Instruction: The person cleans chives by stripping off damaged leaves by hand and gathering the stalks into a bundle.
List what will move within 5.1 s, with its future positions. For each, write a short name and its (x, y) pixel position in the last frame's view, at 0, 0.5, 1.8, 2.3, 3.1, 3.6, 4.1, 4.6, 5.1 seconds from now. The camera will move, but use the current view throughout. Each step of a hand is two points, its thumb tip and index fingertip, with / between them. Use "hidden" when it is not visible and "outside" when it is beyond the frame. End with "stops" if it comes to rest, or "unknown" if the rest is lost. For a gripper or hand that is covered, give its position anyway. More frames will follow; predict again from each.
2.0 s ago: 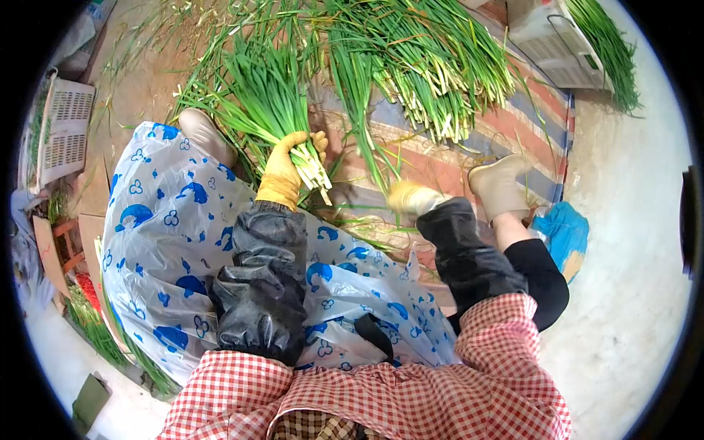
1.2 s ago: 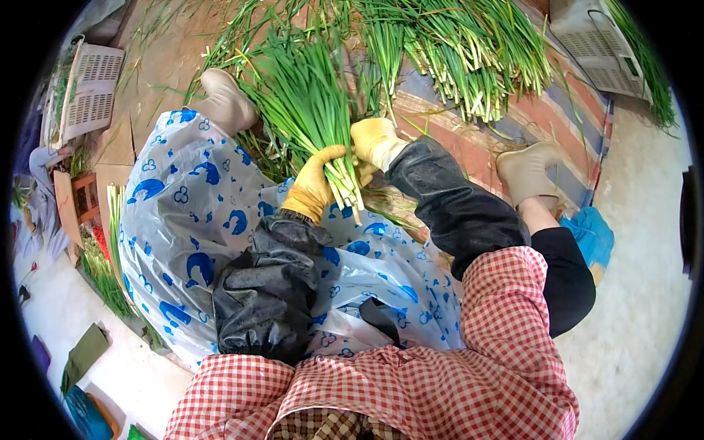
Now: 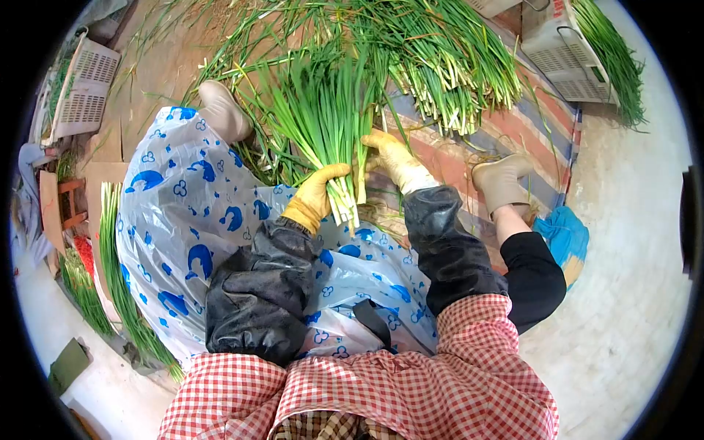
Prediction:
bundle of green chives: (328, 124) (318, 127) (396, 121) (387, 108) (369, 103) (315, 120) (403, 172) (349, 246) (381, 224)
left hand: (346, 168)/(362, 163) (351, 172)/(355, 172) (402, 217)/(405, 203) (396, 211)/(399, 191) (386, 195)/(395, 187) (340, 155)/(361, 154) (321, 143)/(353, 94) (280, 179)/(354, 138) (285, 189)/(274, 151)
right hand: (362, 139)/(355, 140) (385, 173)/(390, 177) (429, 146)/(410, 140) (433, 143)/(412, 140) (463, 89)/(458, 89) (487, 213)/(470, 218) unknown

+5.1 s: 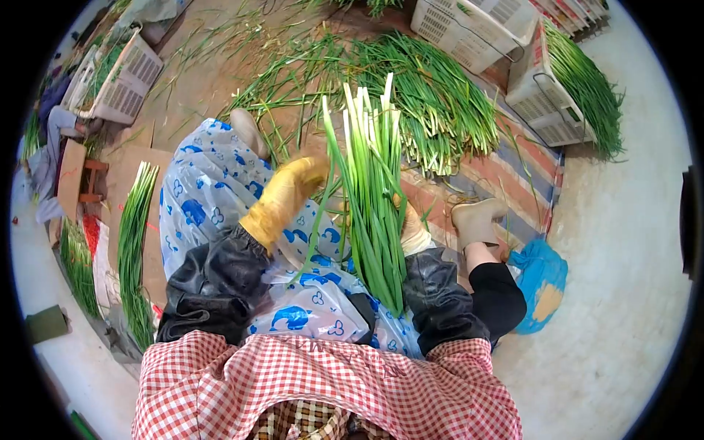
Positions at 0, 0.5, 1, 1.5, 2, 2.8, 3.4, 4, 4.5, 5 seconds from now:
bundle of green chives: (374, 198) (404, 197) (390, 246) (304, 173) (275, 272) (273, 263) (305, 273) (312, 265) (309, 260) (314, 265)
left hand: (315, 160)/(312, 137) (400, 151)/(413, 158) (393, 207)/(408, 220) (335, 180)/(335, 183) (270, 320)/(278, 304) (271, 303)/(274, 283) (299, 262)/(297, 202) (321, 242)/(334, 244) (311, 232)/(327, 243) (315, 248)/(326, 251)
right hand: (392, 195)/(362, 191) (392, 188)/(394, 172) (375, 224)/(377, 238) (474, 181)/(456, 177) (424, 181)/(420, 184) (440, 205)/(444, 203) (390, 187)/(343, 178) (351, 220)/(360, 213) (445, 160)/(450, 173) (411, 164)/(413, 172)

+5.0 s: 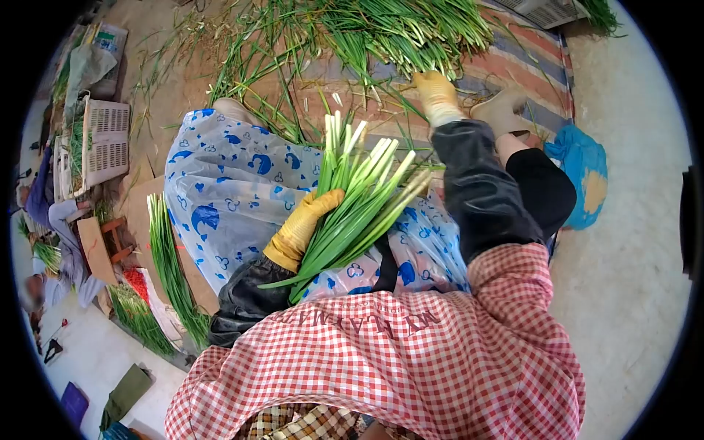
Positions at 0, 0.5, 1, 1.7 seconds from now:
left hand: (338, 192)/(351, 192) (340, 190)/(346, 184) (335, 189)/(344, 188) (331, 179)/(354, 185)
right hand: (407, 75)/(413, 83) (347, 159)/(349, 161) (352, 152)/(362, 169) (437, 118)/(428, 129)

